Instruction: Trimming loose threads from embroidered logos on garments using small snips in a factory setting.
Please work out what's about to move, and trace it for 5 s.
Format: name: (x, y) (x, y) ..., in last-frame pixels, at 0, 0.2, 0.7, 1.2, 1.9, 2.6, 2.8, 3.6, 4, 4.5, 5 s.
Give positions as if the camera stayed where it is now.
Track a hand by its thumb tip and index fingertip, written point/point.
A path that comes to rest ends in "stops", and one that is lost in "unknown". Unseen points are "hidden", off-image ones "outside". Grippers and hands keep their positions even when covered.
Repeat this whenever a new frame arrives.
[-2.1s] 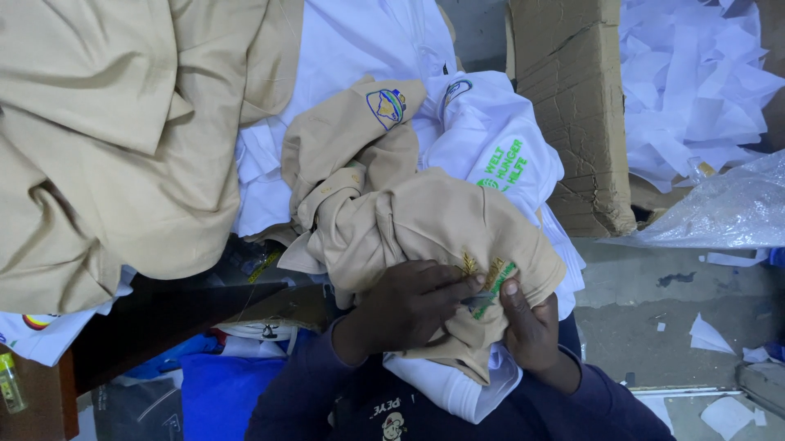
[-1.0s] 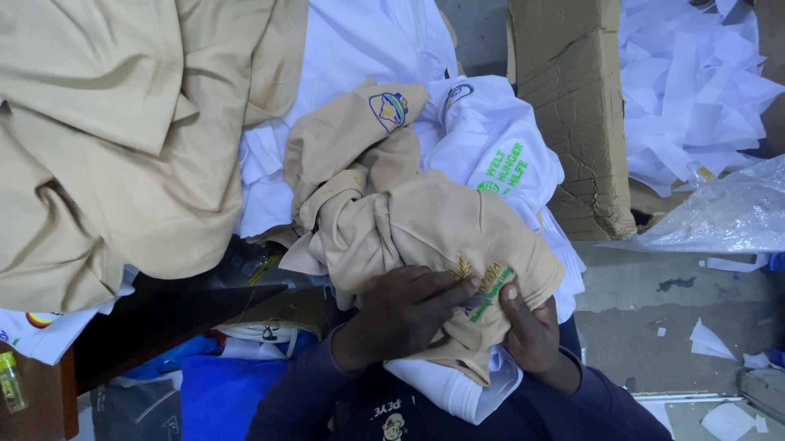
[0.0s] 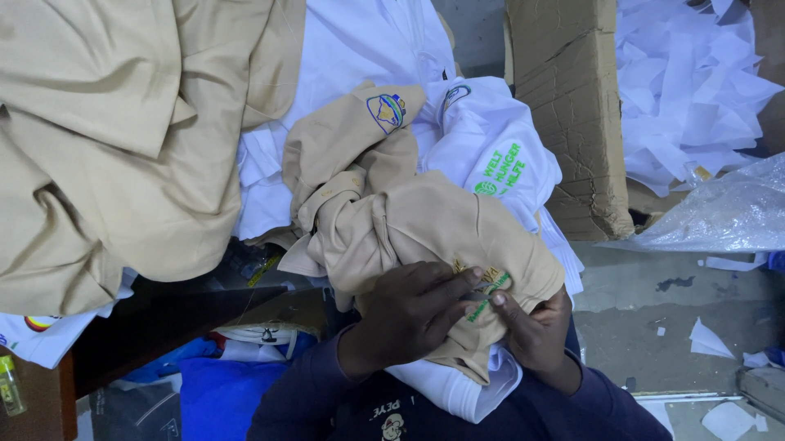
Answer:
small metal thread snips: (473, 292) (474, 289) (471, 293) (469, 291) (467, 293) (472, 288) (472, 288) (473, 291) (472, 291) (463, 300) (471, 337)
left hand: (471, 303)/(480, 271) (471, 300)/(481, 270) (467, 304)/(480, 276) (461, 304)/(474, 275) (461, 306)/(473, 279) (449, 292)/(474, 276) (458, 297)/(473, 276) (454, 294)/(476, 277) (447, 294)/(474, 276) (456, 306)/(463, 281) (464, 354)/(474, 325)
right hand: (499, 294)/(520, 253) (498, 294)/(518, 252) (495, 295)/(508, 256) (492, 296)/(505, 255) (490, 297)/(501, 257) (489, 298)/(496, 262) (490, 300)/(502, 257) (491, 301)/(497, 264) (490, 301)/(496, 262) (498, 295)/(502, 250) (502, 286)/(507, 239)

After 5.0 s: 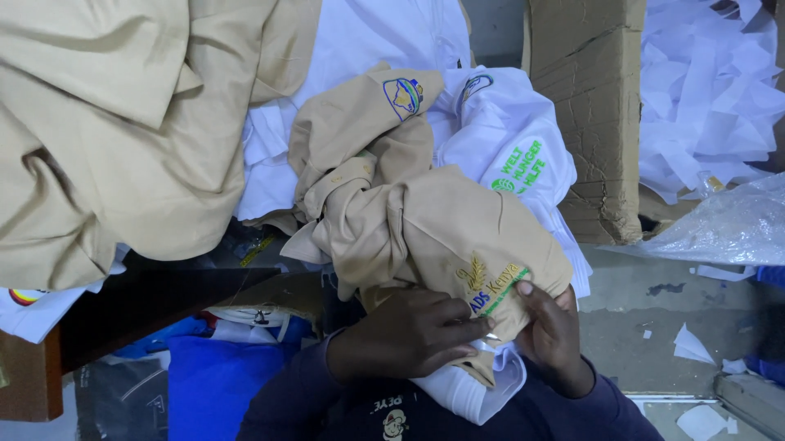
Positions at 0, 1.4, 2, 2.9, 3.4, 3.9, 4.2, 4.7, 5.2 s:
small metal thread snips: (483, 337) (457, 287) (460, 289) (461, 284) (465, 292) (452, 289) (456, 291) (392, 285) (336, 255)
left hand: (475, 354)/(488, 325) (449, 299)/(459, 270) (452, 298)/(464, 270) (441, 284)/(463, 269) (451, 294)/(468, 274) (442, 301)/(453, 271) (448, 300)/(458, 274) (423, 291)/(420, 256) (368, 256)/(373, 202)
right hand: (517, 286)/(523, 238) (516, 298)/(514, 261) (516, 296)/(503, 246) (510, 298)/(506, 244) (507, 299)/(511, 248) (513, 304)/(514, 258) (513, 312)/(510, 286) (516, 297)/(515, 255) (485, 345)/(478, 297)

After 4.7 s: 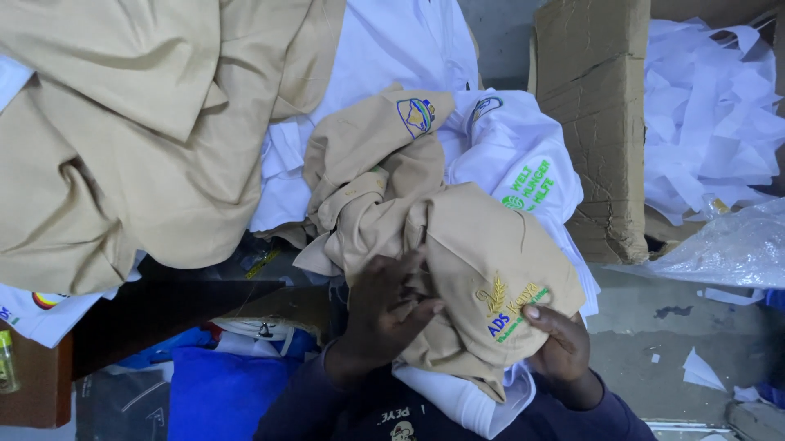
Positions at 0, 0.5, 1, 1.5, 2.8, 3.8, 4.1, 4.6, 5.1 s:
beige embroidered polo shirt: (430, 240) (432, 246) (421, 271) (438, 275) (471, 250) (479, 221) (468, 202) (462, 219) (453, 202)
small metal thread snips: (407, 294) (358, 262) (431, 352) (424, 379) (358, 231) (333, 167) (447, 289) (369, 276) (454, 344)
left hand: (438, 300)/(435, 267) (388, 263)/(393, 212) (449, 350)/(474, 332) (431, 380)/(462, 371) (332, 234)/(368, 208) (358, 147)/(345, 172) (455, 270)/(486, 253) (406, 250)/(392, 209) (443, 312)/(454, 278)
right hand: (527, 311)/(526, 269) (495, 359)/(489, 311) (551, 318)/(554, 307) (609, 311)/(606, 317) (775, 316)/(729, 273) (685, 333)/(681, 326) (594, 335)/(588, 317) (579, 269)/(520, 238) (580, 270)/(512, 236)

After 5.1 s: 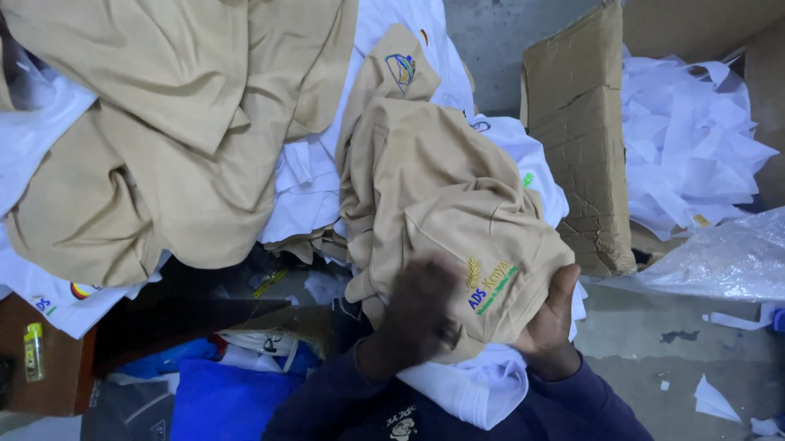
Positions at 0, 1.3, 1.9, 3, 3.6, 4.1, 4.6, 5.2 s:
beige embroidered polo shirt: (448, 208) (444, 210) (446, 215) (444, 210) (453, 236) (445, 224) (486, 234) (465, 266)
small metal thread snips: (444, 331) (380, 247) (444, 288) (461, 364) (411, 284) (392, 121) (416, 199) (381, 194)
left hand: (436, 303)/(446, 271) (404, 236)/(392, 217) (444, 297)/(448, 268) (457, 358)/(498, 335) (434, 287)/(456, 272) (396, 115)/(395, 97) (447, 204)/(458, 218) (373, 204)/(387, 187)
right hand: (558, 269)/(499, 239) (542, 278)/(498, 249) (493, 320)/(493, 288) (519, 296)/(477, 283) (572, 346)/(536, 324) (487, 340)/(480, 313) (609, 262)/(620, 205) (545, 256)/(520, 246)

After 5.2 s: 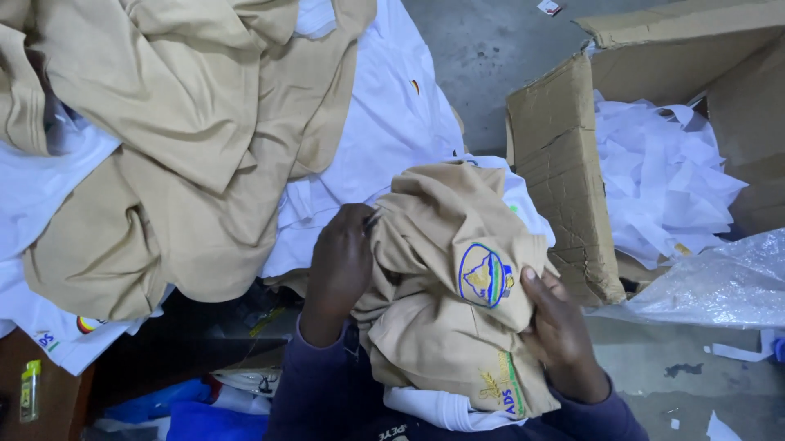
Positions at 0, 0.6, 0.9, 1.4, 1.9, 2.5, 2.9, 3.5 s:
beige embroidered polo shirt: (451, 284) (452, 268) (448, 266) stops
small metal thread snips: (369, 220) (466, 300) (467, 301) (478, 311) (479, 304) (475, 304) (470, 293) (471, 294)
left hand: (362, 230)/(375, 214) (468, 313)/(473, 273) (464, 312)/(463, 290) (474, 320)/(474, 295) (470, 312)/(477, 291) (472, 312)/(476, 288) (462, 304)/(480, 288) (458, 301)/(472, 285)
right hand: (526, 271)/(503, 263) (502, 286)/(479, 283) (504, 289)/(479, 288) (511, 289)/(479, 274) (508, 295)/(480, 278) (513, 271)/(481, 269) (511, 272)/(483, 273) (493, 276)/(481, 268)

